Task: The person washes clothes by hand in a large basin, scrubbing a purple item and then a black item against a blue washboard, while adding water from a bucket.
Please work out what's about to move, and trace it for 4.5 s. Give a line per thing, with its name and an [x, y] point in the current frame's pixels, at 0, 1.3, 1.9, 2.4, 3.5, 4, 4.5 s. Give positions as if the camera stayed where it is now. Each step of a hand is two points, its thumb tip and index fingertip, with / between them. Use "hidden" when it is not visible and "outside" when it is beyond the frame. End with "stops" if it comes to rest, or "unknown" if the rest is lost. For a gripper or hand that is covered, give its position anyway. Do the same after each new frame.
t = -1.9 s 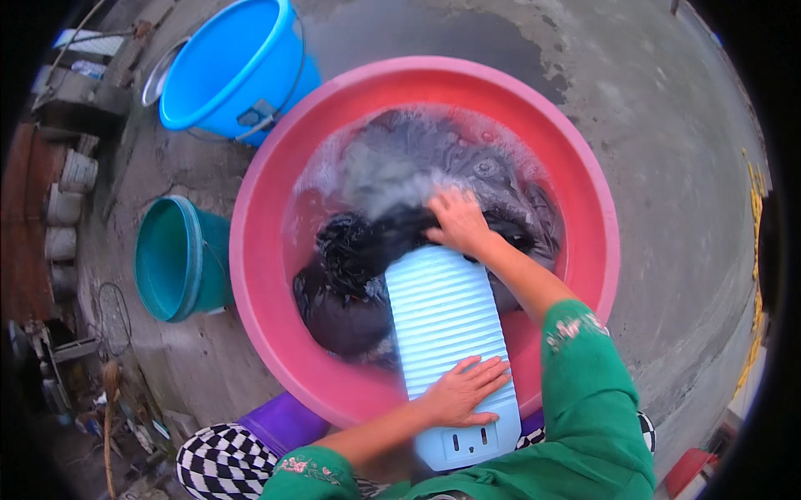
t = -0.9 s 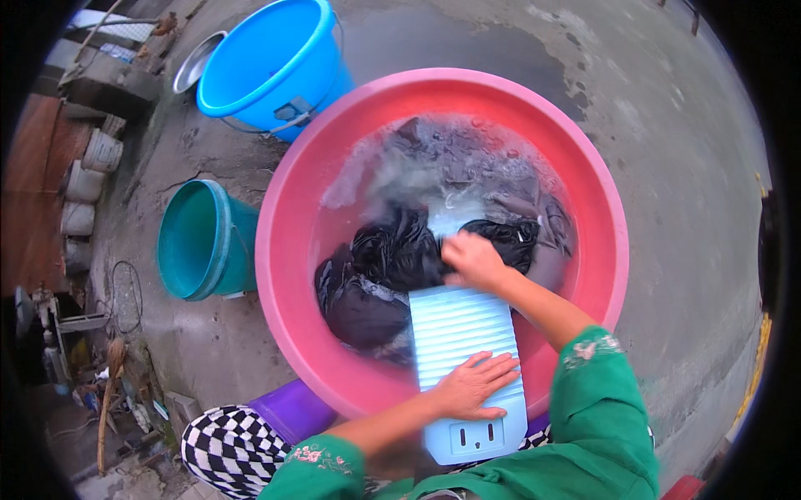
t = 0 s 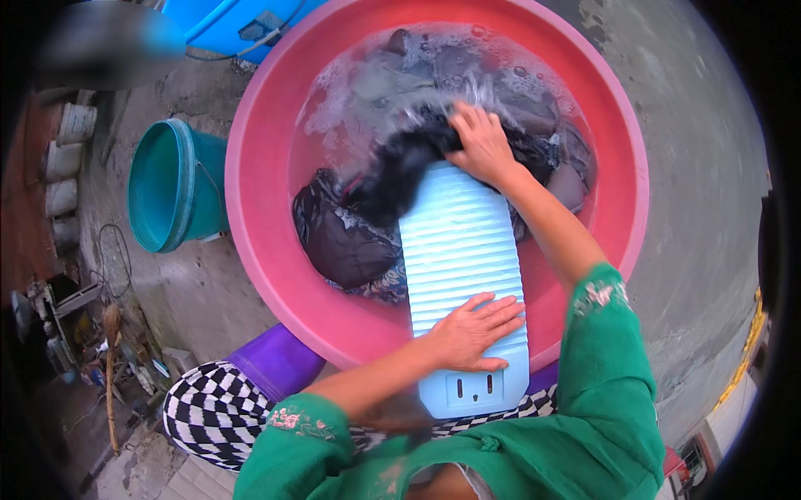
black garment: [444, 150] [483, 205] [492, 191] [497, 188] [462, 160] [468, 130] [459, 143]
right hand: [452, 151]/[452, 124] [409, 263]/[404, 239] [444, 248]/[447, 239] [447, 243]/[450, 230] [380, 165]/[381, 136] [438, 131]/[440, 106] [431, 137]/[436, 123]

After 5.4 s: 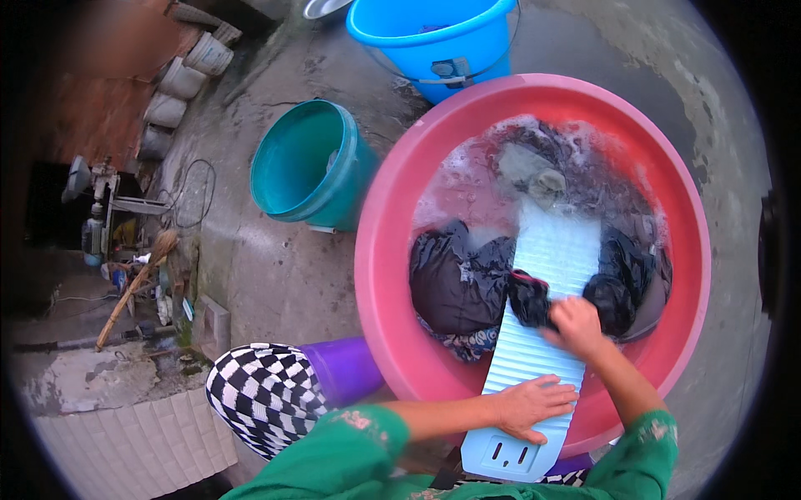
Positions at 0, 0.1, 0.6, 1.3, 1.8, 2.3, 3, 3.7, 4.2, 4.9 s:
black garment: [582, 297] [589, 268] [553, 258] [550, 284] [554, 274] [556, 251] [536, 253] [542, 229] [515, 284] [508, 271]
right hand: [547, 330]/[554, 314] [554, 262]/[565, 250] [526, 266]/[533, 233] [536, 316]/[541, 293] [542, 310]/[545, 289] [520, 253]/[527, 237] [563, 272]/[564, 244] [540, 240]/[553, 221] [522, 337]/[534, 312] [543, 304]/[551, 279]

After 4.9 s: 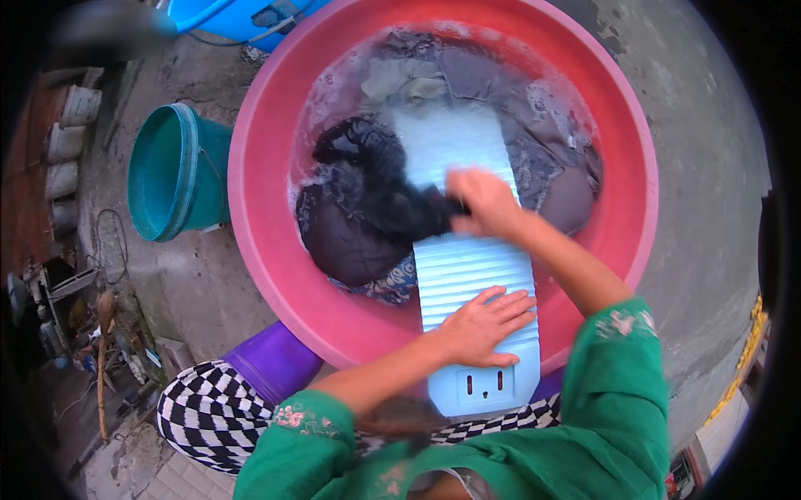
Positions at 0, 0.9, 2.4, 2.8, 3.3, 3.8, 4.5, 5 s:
black garment: [403, 197] [398, 203] [428, 164] [414, 151] [418, 147] [419, 143] [444, 169] [447, 173]
right hand: [456, 220]/[455, 190] [455, 263]/[447, 242] [465, 201]/[471, 169] [455, 154]/[456, 126] [463, 142]/[465, 112] [467, 147]/[460, 117] [466, 231]/[461, 201] [457, 221]/[456, 197]

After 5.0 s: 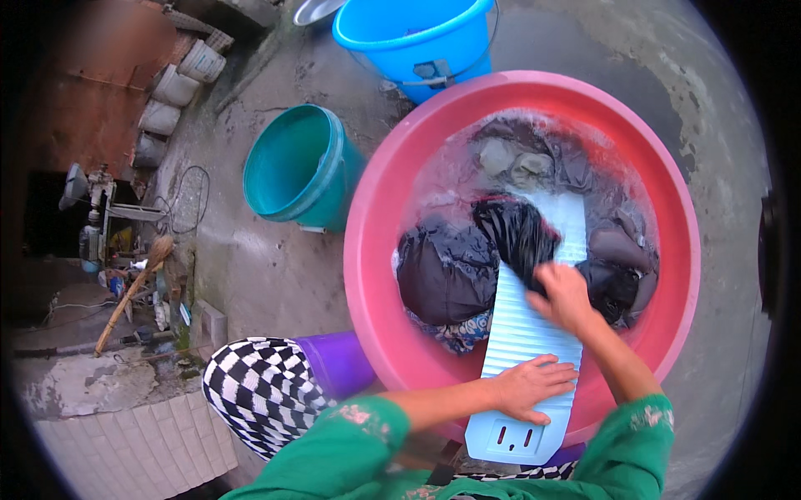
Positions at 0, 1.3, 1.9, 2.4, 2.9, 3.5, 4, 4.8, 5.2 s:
black garment: [538, 254] [586, 275] [592, 274] [597, 267] [594, 264] [568, 260] [568, 302] [574, 250] [554, 275]
right hand: [534, 297]/[540, 276] [544, 264]/[555, 239] [531, 282]/[531, 270] [531, 265]/[531, 257] [529, 254]/[531, 246] [481, 244]/[488, 240] [534, 335]/[533, 309] [544, 226]/[550, 213] [541, 286]/[543, 273]

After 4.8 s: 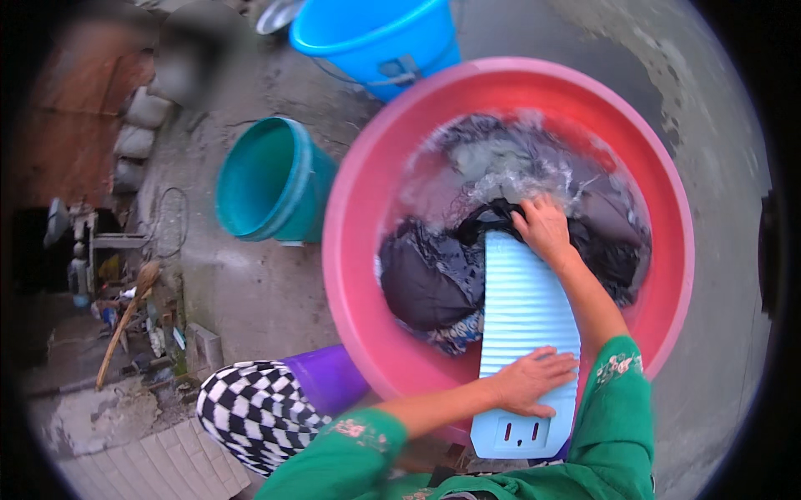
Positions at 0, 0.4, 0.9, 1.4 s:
black garment: [551, 237] [533, 266] [512, 236] [511, 220]
right hand: [517, 218]/[522, 203] [521, 278]/[521, 265] [454, 251]/[457, 219] [526, 227]/[534, 208]

